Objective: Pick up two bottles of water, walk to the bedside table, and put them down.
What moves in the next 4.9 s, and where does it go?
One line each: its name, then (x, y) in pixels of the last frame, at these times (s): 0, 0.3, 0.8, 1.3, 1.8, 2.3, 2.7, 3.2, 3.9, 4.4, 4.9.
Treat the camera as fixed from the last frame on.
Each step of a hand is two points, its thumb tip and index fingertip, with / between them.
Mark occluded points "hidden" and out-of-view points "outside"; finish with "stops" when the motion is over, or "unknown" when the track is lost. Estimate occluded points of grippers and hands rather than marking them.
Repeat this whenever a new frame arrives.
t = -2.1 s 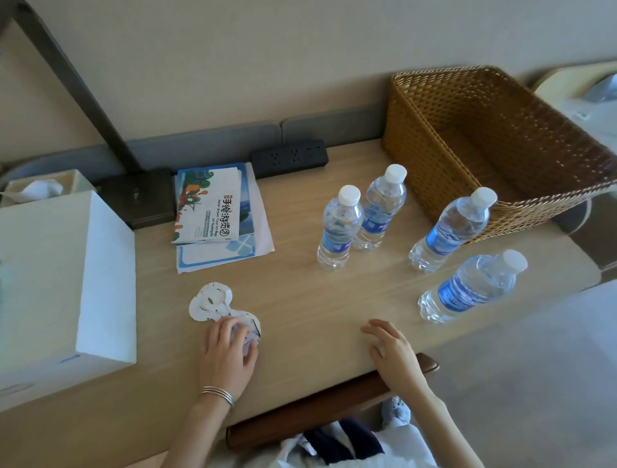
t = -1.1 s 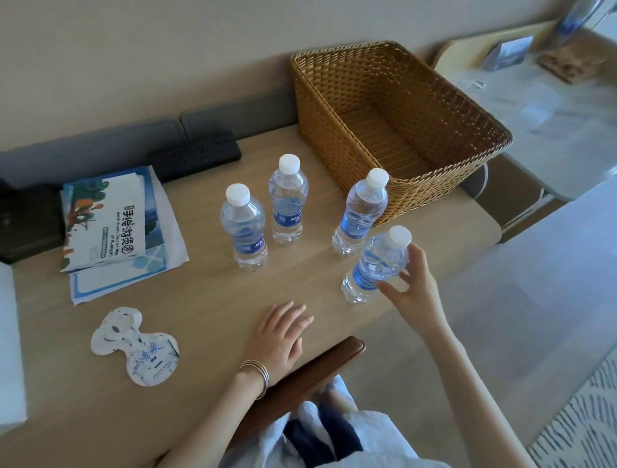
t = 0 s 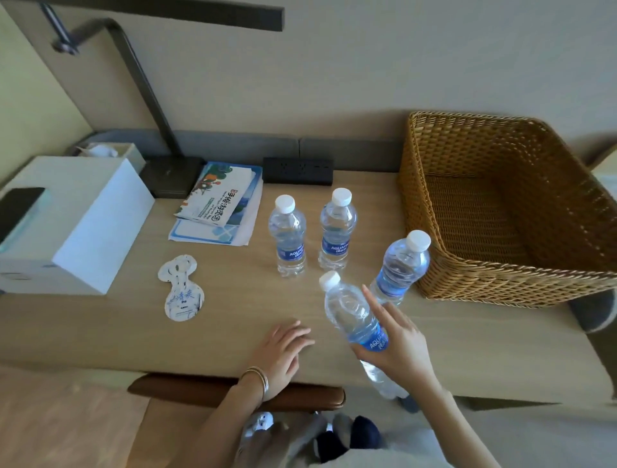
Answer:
clear water bottle with blue label: (364, 331) (378, 326) (356, 313) (353, 310) (358, 310) (350, 307) (349, 334) outside outside hidden hidden
clear water bottle with blue label: (288, 236) (288, 236) (288, 236) (291, 234) (267, 299) (259, 294) (268, 303) (384, 390) outside outside outside
left hand: (294, 360)/(312, 344) (293, 360)/(312, 343) (286, 335)/(289, 310) (310, 253)/(285, 246) (271, 324)/(257, 308) (272, 303)/(250, 274) (278, 326)/(263, 296) (373, 421)/(376, 367) outside outside outside
right hand: (352, 347)/(363, 286) (369, 337)/(381, 297) (368, 348)/(371, 315) (360, 345)/(364, 310) (365, 342)/(371, 310) (333, 312)/(358, 281) (328, 349)/(359, 312) outside outside unknown

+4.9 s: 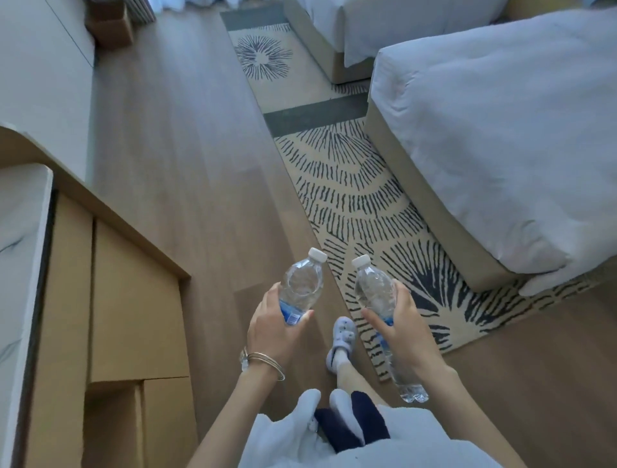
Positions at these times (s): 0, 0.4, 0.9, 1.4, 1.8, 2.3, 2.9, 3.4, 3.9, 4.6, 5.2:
clear water bottle with blue label: (385, 317) (378, 181) (363, 94) (331, 30) (327, 14) outside outside outside outside outside outside
clear water bottle with blue label: (295, 301) (307, 194) (302, 111) (284, 42) (288, 22) outside outside outside outside outside outside
left hand: (311, 310)/(280, 283) (321, 196)/(294, 184) (316, 107)/(293, 106) (295, 40)/(279, 36) (298, 21)/(285, 20) outside outside outside outside outside outside
right hand: (363, 309)/(391, 275) (361, 176)/(381, 166) (348, 94)/(365, 90) (321, 30)/(342, 32) (318, 20)/(333, 23) outside outside outside outside outside outside

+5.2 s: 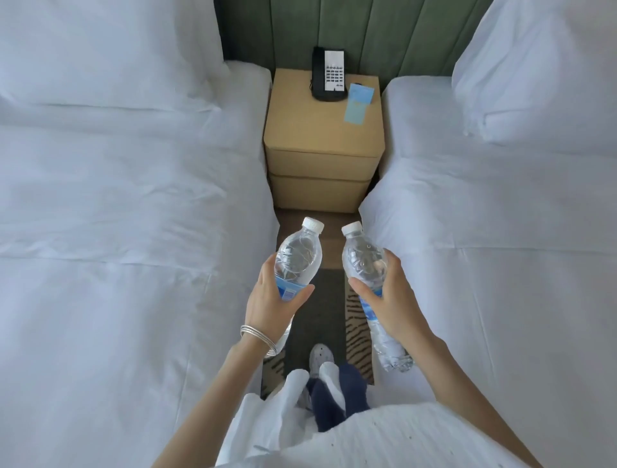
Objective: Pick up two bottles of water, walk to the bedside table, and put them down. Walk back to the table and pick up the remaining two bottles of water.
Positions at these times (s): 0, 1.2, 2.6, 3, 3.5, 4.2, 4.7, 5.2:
clear water bottle with blue label: (371, 290) (351, 69) (353, 114) (352, 110) (348, 103) stops
clear water bottle with blue label: (291, 278) (313, 65) (322, 112) (323, 109) (323, 102) stops
left hand: (312, 284)/(283, 252) (324, 75)/(309, 63) (329, 128)/(317, 113) (328, 130)/(318, 112) (328, 124)/(317, 107) (326, 142)/(325, 130) (319, 156)/(319, 146) (364, 66)/(367, 58)
right hand: (350, 280)/(374, 245) (339, 59)/(358, 55) (338, 138)/(357, 120) (338, 136)/(357, 116) (339, 144)/(340, 129) (336, 143)/(340, 129) (345, 152)/(349, 150) (403, 76)/(408, 63)

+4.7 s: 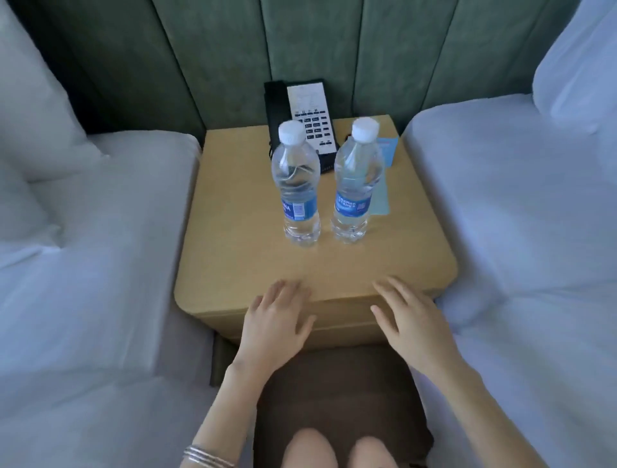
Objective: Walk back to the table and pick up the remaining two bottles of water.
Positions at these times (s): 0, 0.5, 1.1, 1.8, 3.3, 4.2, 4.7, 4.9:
left hand: (311, 321)/(305, 290) outside/(573, 5) unknown

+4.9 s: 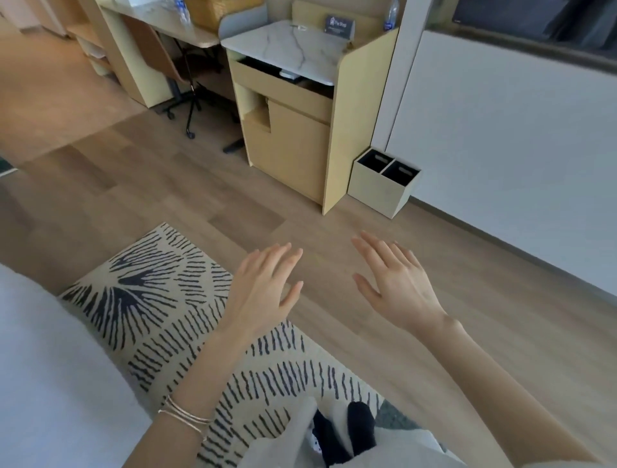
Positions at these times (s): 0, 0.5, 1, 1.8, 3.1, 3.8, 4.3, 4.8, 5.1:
left hand: (299, 279)/(295, 253) (253, 201)/(247, 192) (232, 143)/(225, 136) (171, 67)/(169, 63) (138, 24)/(138, 24) (126, 17)/(127, 16) outside outside (154, 3)/(160, 2)
right hand: (360, 276)/(359, 240) (309, 200)/(304, 181) (273, 135)/(266, 119) (200, 59)/(197, 48) (165, 27)/(163, 18) (151, 20)/(151, 12) outside outside (168, 1)/outside

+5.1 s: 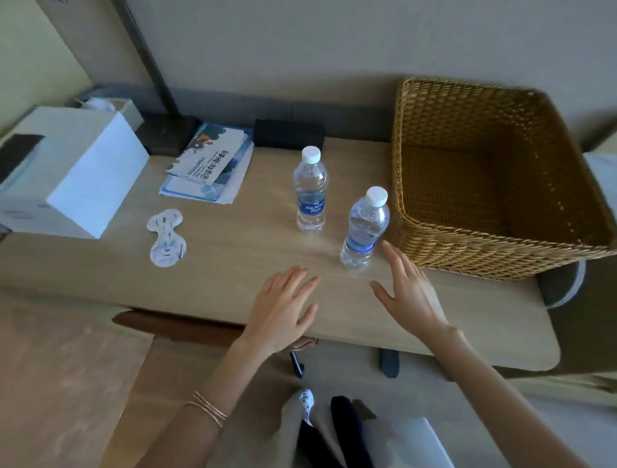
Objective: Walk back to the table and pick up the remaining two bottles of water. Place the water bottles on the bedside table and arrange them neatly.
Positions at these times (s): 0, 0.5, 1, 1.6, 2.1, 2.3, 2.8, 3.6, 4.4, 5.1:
clear water bottle with blue label: (364, 230) (366, 227) (351, 255) (364, 257) (362, 255) (362, 253) (362, 256) (377, 318) outside hidden
clear water bottle with blue label: (310, 189) (310, 189) (310, 189) (310, 189) (312, 183) (298, 204) (299, 232) (311, 268) outside outside
left hand: (312, 303)/(313, 278) (306, 293)/(310, 273) (307, 292)/(310, 273) (296, 277)/(295, 254) (325, 207)/(303, 197) (302, 236)/(286, 220) (305, 256)/(292, 221) (310, 303)/(304, 271) outside outside
right hand: (372, 282)/(384, 241) (346, 256)/(379, 232) (354, 279)/(369, 250) (357, 269)/(369, 239) (358, 272)/(368, 239) (356, 268)/(368, 236) (355, 282)/(371, 245) (362, 325)/(396, 303) outside unknown

